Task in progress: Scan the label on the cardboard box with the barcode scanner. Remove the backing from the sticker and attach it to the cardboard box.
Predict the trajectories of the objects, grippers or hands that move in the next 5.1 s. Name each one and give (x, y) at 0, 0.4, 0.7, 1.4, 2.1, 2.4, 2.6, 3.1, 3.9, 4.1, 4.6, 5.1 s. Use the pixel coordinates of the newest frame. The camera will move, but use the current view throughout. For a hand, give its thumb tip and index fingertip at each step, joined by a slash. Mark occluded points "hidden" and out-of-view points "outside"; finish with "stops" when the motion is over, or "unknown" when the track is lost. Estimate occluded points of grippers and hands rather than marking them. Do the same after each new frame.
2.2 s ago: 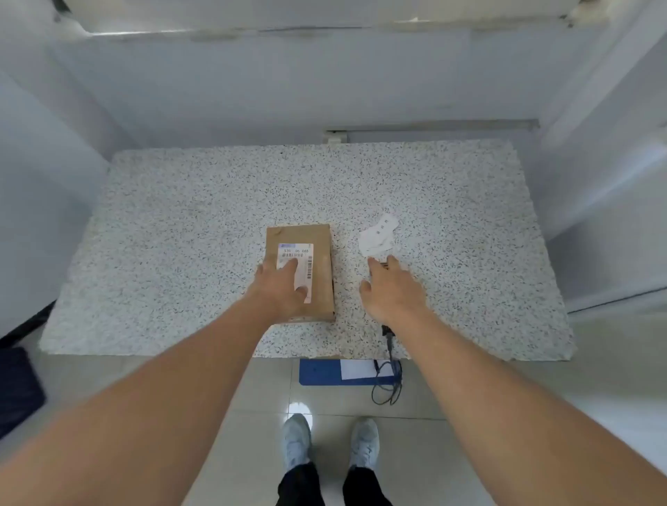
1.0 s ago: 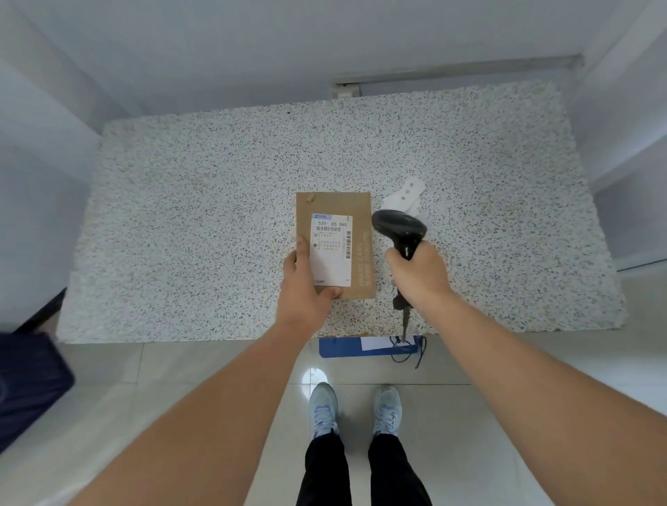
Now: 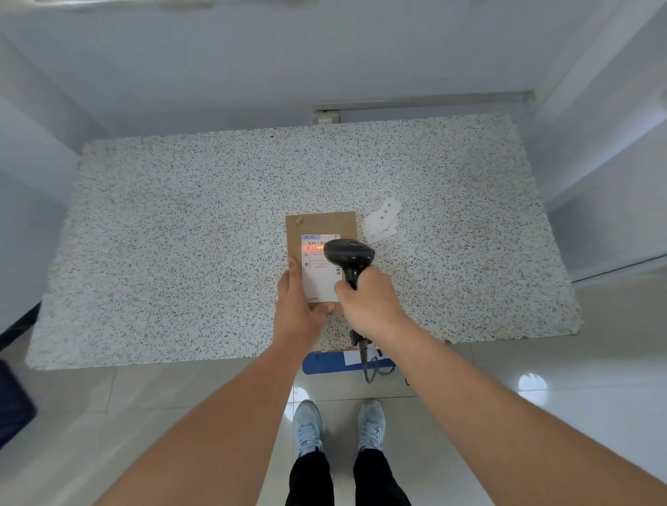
black barcode scanner: (352, 276) (354, 277) (353, 279) (404, 279) (416, 273) (417, 285) stops
white sticker with printed characters: hidden hidden hidden hidden hidden hidden (389, 210) (380, 213) (391, 174) (389, 168) (365, 142) (324, 88)
left hand: (325, 306)/(288, 259) (326, 305)/(290, 257) (326, 308)/(287, 260) (325, 300)/(286, 255) (363, 243)/(360, 226) (370, 229)/(366, 219) (368, 222)/(363, 217) (366, 218)/(359, 218) (387, 170)/(383, 179) (385, 165)/(382, 172) (356, 149)/(357, 156) (307, 92)/(311, 110)
right hand: (340, 283)/(351, 284) (341, 286)/(352, 286) (346, 291)/(355, 289) (392, 285)/(404, 287) (399, 278)/(417, 284) (411, 226)/(421, 227) (402, 222)/(396, 216) (391, 209)/(394, 220) (392, 188)/(396, 184) (389, 173)/(388, 168) (369, 143)/(364, 120) (335, 76)/(332, 71)

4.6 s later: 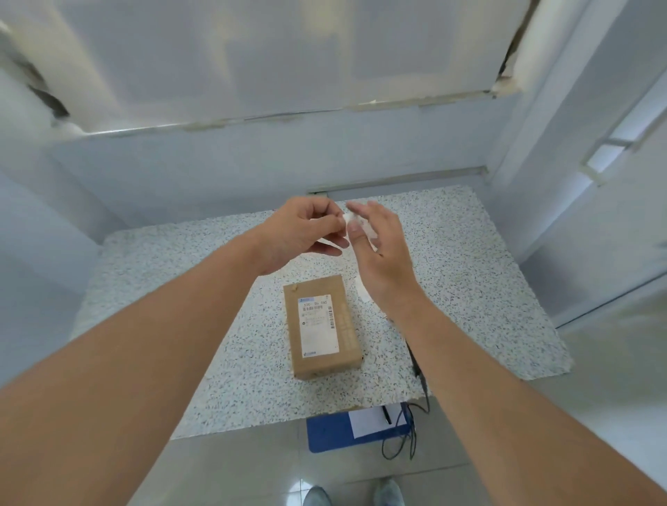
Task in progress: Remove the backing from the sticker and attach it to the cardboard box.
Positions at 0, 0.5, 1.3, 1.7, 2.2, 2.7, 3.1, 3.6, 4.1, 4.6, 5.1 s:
white sticker with printed characters: (349, 219) (318, 190) (319, 155) (336, 182) (332, 194) (336, 241) (323, 290) (318, 320) (326, 304) (324, 301) (331, 303)
translucent sticker backing paper: hidden hidden hidden hidden hidden (326, 242) (303, 287) hidden hidden hidden hidden
left hand: (343, 224)/(345, 229) (307, 194)/(310, 204) (313, 169)/(313, 174) (326, 185)/(325, 191) (325, 212)/(327, 216) (317, 233)/(307, 248) (283, 286)/(281, 299) (255, 332)/(251, 341) (265, 319)/(258, 332) (325, 291)/(320, 306) (324, 300)/(319, 307)
right hand: (353, 220)/(347, 203) (325, 183)/(322, 180) (322, 176)/(332, 165) (335, 192)/(339, 184) (332, 217)/(340, 210) (336, 239)/(338, 244) (334, 291)/(328, 296) (327, 322)/(325, 330) (336, 305)/(335, 308) (325, 299)/(332, 303) (330, 303)/(335, 305)

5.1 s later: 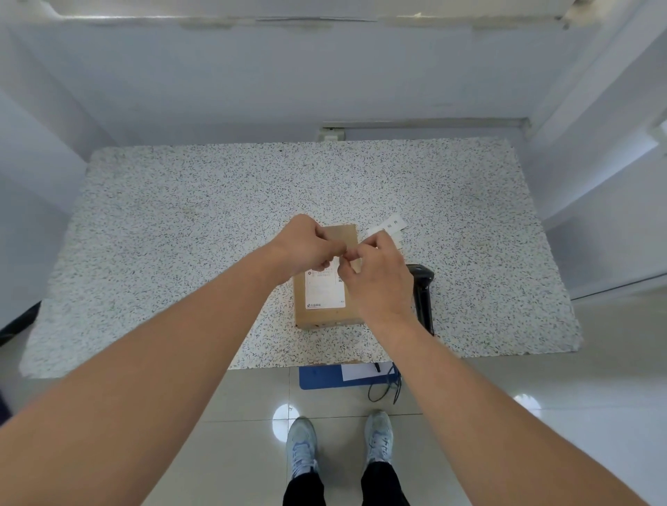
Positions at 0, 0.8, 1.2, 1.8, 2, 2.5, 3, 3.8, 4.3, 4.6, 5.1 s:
white sticker with printed characters: (345, 256) (337, 246) (349, 244) (341, 236) (335, 234) (330, 231) stops
left hand: (338, 252)/(331, 258) (332, 241)/(324, 249) (333, 239)/(332, 239) (326, 234)/(318, 238) (319, 231)/(312, 237) (315, 226)/(310, 231) (314, 226)/(310, 232) (315, 229)/(311, 233) (320, 225)/(293, 227) (318, 222)/(279, 223) (315, 236)/(281, 232)
right hand: (344, 256)/(349, 259) (342, 243)/(346, 246) (369, 235)/(361, 247) (364, 233)/(361, 237) (356, 227)/(355, 233) (349, 226)/(348, 230) (349, 226)/(350, 229) (350, 231)/(353, 230) (341, 223)/(357, 227) (343, 219)/(355, 230) (338, 233)/(353, 235)

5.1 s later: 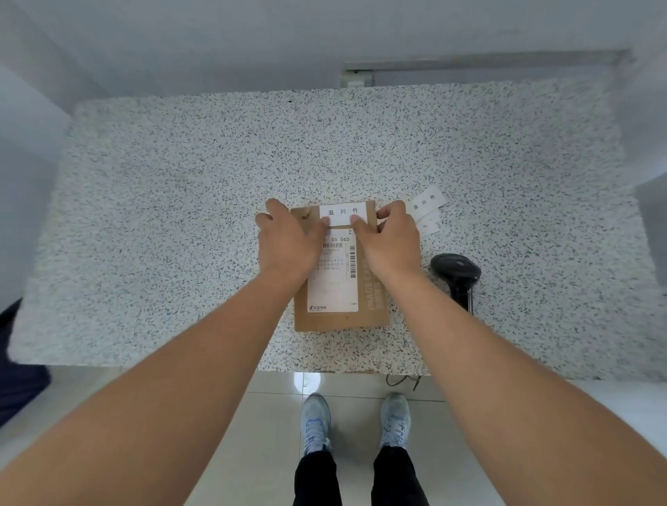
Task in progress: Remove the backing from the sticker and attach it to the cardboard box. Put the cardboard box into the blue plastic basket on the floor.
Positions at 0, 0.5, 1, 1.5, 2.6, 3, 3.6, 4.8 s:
left hand: (325, 218)/(283, 211) (325, 269)/(308, 223) (335, 304)/(322, 254) (332, 305)/(321, 256) unknown
right hand: (355, 214)/(375, 216) (365, 257)/(376, 222) (351, 308)/(363, 263) (343, 310)/(362, 258) unknown

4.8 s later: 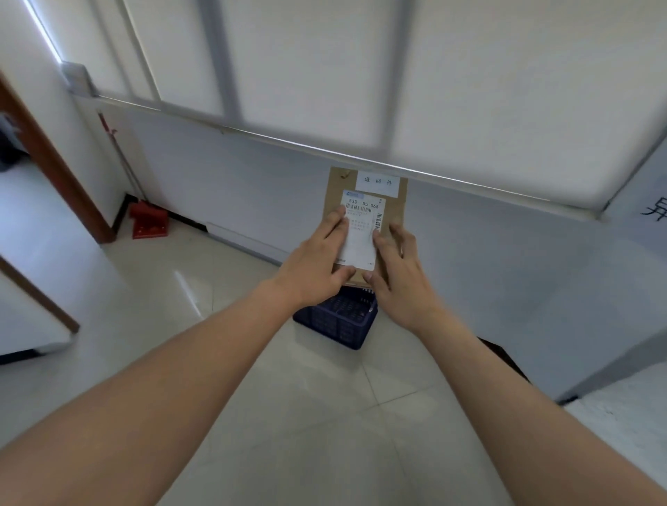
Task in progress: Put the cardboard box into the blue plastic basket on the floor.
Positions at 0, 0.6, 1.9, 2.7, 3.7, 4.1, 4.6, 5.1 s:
cardboard box with shipping label: (362, 226) (303, 204) (320, 219) (316, 258) (322, 287) (322, 287) (321, 276) (321, 276)
white sticker with printed characters: (377, 184) (309, 174) (327, 196) (322, 240) (327, 273) (328, 274) (324, 257) (324, 257)
left hand: (354, 270)/(344, 217) (289, 230)/(289, 197) (309, 228)/(316, 216) (305, 263)/(313, 256) (312, 297)/(320, 285) (313, 296)/(320, 286) (314, 272)/(317, 272) (309, 225)/(306, 229)
right hand: (370, 273)/(379, 232) (302, 235)/(312, 209) (318, 234)/(328, 224) (312, 271)/(322, 262) (321, 300)/(327, 290) (320, 300)/(326, 291) (323, 275)/(324, 277) (317, 230)/(322, 238)

